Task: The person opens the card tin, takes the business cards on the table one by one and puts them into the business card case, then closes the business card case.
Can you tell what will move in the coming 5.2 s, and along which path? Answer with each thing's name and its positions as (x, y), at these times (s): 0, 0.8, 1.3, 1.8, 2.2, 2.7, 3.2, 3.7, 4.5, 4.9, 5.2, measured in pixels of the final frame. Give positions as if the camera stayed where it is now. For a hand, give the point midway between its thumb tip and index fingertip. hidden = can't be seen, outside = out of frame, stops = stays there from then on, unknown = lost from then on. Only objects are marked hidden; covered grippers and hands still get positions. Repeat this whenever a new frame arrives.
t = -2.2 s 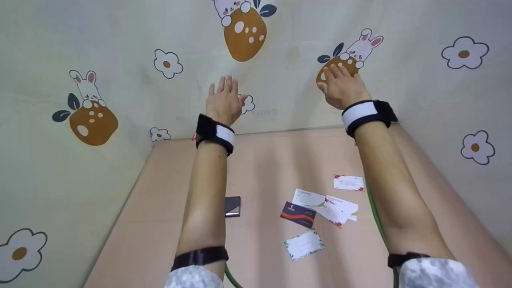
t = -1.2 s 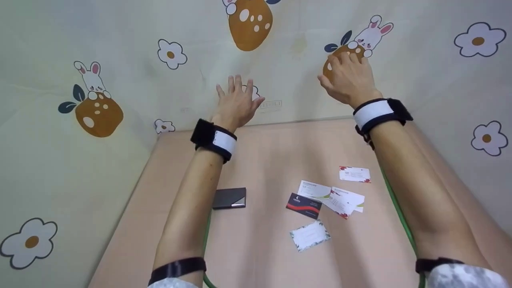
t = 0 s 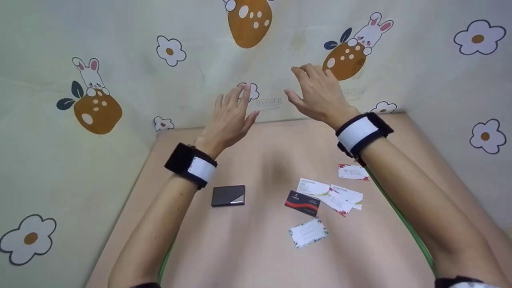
left hand: (249, 100) (240, 125) (231, 140) (225, 157) (225, 170) (223, 186) (219, 193) (218, 197) (213, 198) stops
right hand: (287, 81) (265, 110) (254, 128) (243, 143) (233, 160) (229, 175) (230, 184) (230, 193) (228, 196) (234, 196) (234, 197)

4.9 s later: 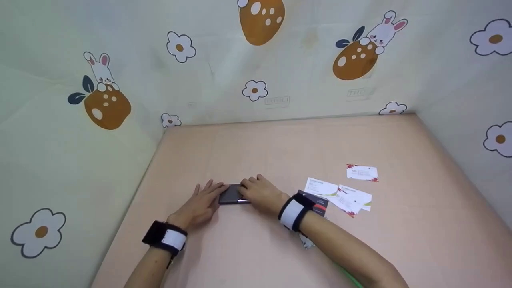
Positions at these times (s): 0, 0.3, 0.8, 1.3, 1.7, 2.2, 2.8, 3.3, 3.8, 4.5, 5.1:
black and silver business card case: (233, 194) (233, 195) (232, 194) (232, 194) (231, 194) (232, 194) (235, 193) (236, 192) (236, 188) stops
right hand: (241, 194) (241, 195) (241, 194) (239, 195) (240, 194) (241, 192) (242, 190) (242, 186) (243, 175) (245, 177) (246, 178)

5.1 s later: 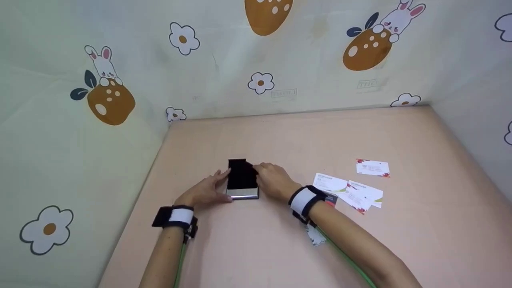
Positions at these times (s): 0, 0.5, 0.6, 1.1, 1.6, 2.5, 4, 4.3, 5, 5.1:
right hand: (252, 173) (252, 176) (252, 176) (253, 177) (258, 178) (276, 181) (332, 185) stops

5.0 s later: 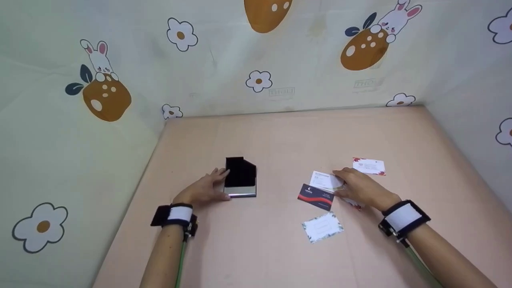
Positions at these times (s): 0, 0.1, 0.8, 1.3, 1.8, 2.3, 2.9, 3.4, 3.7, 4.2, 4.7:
white business card with yellow-green curve: (326, 182) (325, 181) (324, 183) (317, 177) (306, 176) (292, 176) (274, 174) (265, 176) (260, 175) (246, 174) (242, 176)
right hand: (332, 186) (332, 185) (330, 186) (324, 181) (311, 178) (298, 177) (279, 175) (269, 176) (265, 175) (251, 176) (246, 179)

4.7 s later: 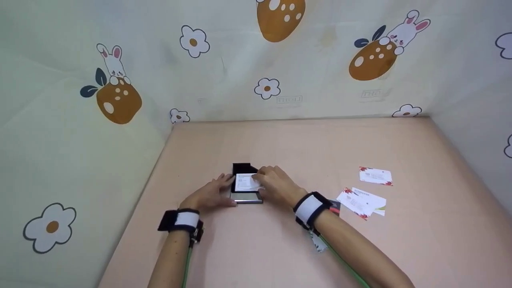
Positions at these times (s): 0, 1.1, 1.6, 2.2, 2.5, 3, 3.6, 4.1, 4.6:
black and silver business card case: (246, 194) (245, 194) (245, 195) (245, 186) stops
white business card with yellow-green curve: (249, 182) (245, 182) (244, 184) (243, 186) (242, 188) (241, 189) (244, 190) stops
right hand: (253, 185) (251, 188) (251, 188) (250, 194) (250, 198) (248, 201) (253, 199) (276, 202) (298, 209)

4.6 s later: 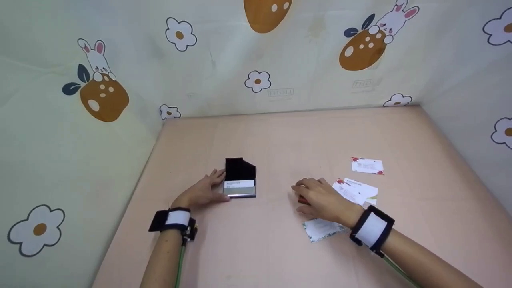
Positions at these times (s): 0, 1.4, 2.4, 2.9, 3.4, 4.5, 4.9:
dark business card with red stripe: (302, 198) (315, 195) (313, 194) (305, 194) (294, 191) (277, 187) (274, 186)
right hand: (291, 201) (316, 200) (315, 199) (307, 198) (297, 194) (279, 189) (277, 188)

